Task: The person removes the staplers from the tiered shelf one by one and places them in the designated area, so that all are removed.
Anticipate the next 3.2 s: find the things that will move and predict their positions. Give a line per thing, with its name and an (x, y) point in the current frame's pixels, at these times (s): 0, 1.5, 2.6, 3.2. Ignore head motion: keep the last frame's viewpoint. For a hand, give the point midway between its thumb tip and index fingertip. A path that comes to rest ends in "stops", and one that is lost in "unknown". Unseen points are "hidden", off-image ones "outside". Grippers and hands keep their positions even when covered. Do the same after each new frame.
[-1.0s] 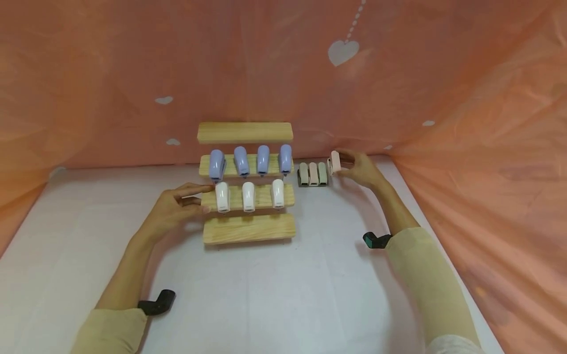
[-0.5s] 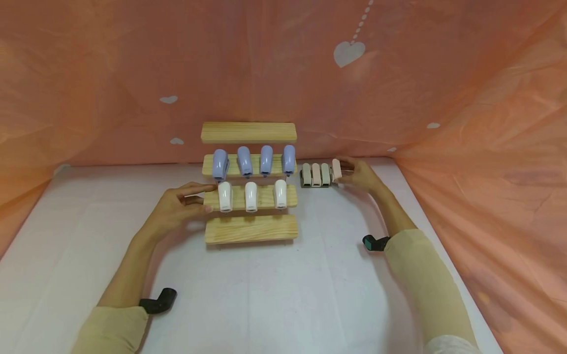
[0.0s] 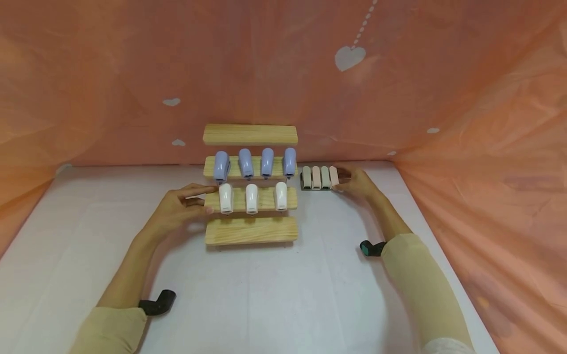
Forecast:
right hand: (331, 176) (318, 158) (285, 162) (286, 162)

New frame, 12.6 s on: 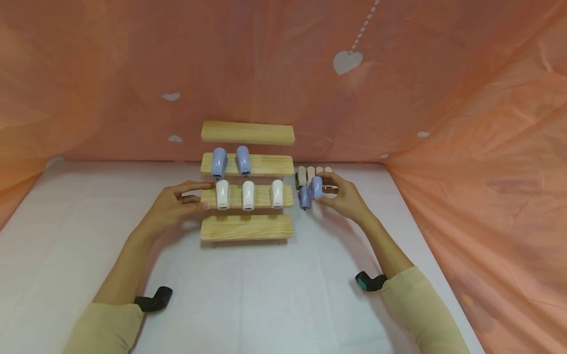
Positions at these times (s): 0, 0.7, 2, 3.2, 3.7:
lavender blue stapler: (316, 188) (317, 193) (315, 197) stops
right hand: (313, 188) (314, 193) (313, 193) (294, 166) (277, 159)

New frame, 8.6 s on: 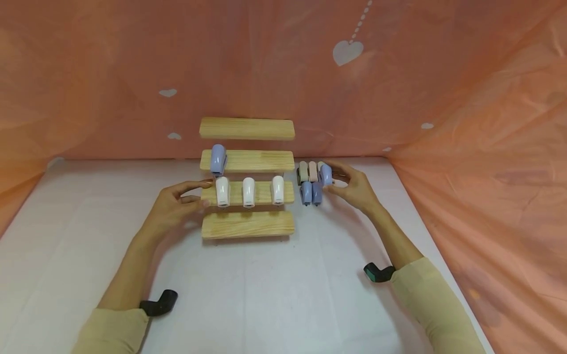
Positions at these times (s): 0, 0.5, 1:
lavender blue stapler: (326, 176) (329, 185) (328, 191)
right hand: (322, 176) (325, 184) (322, 190)

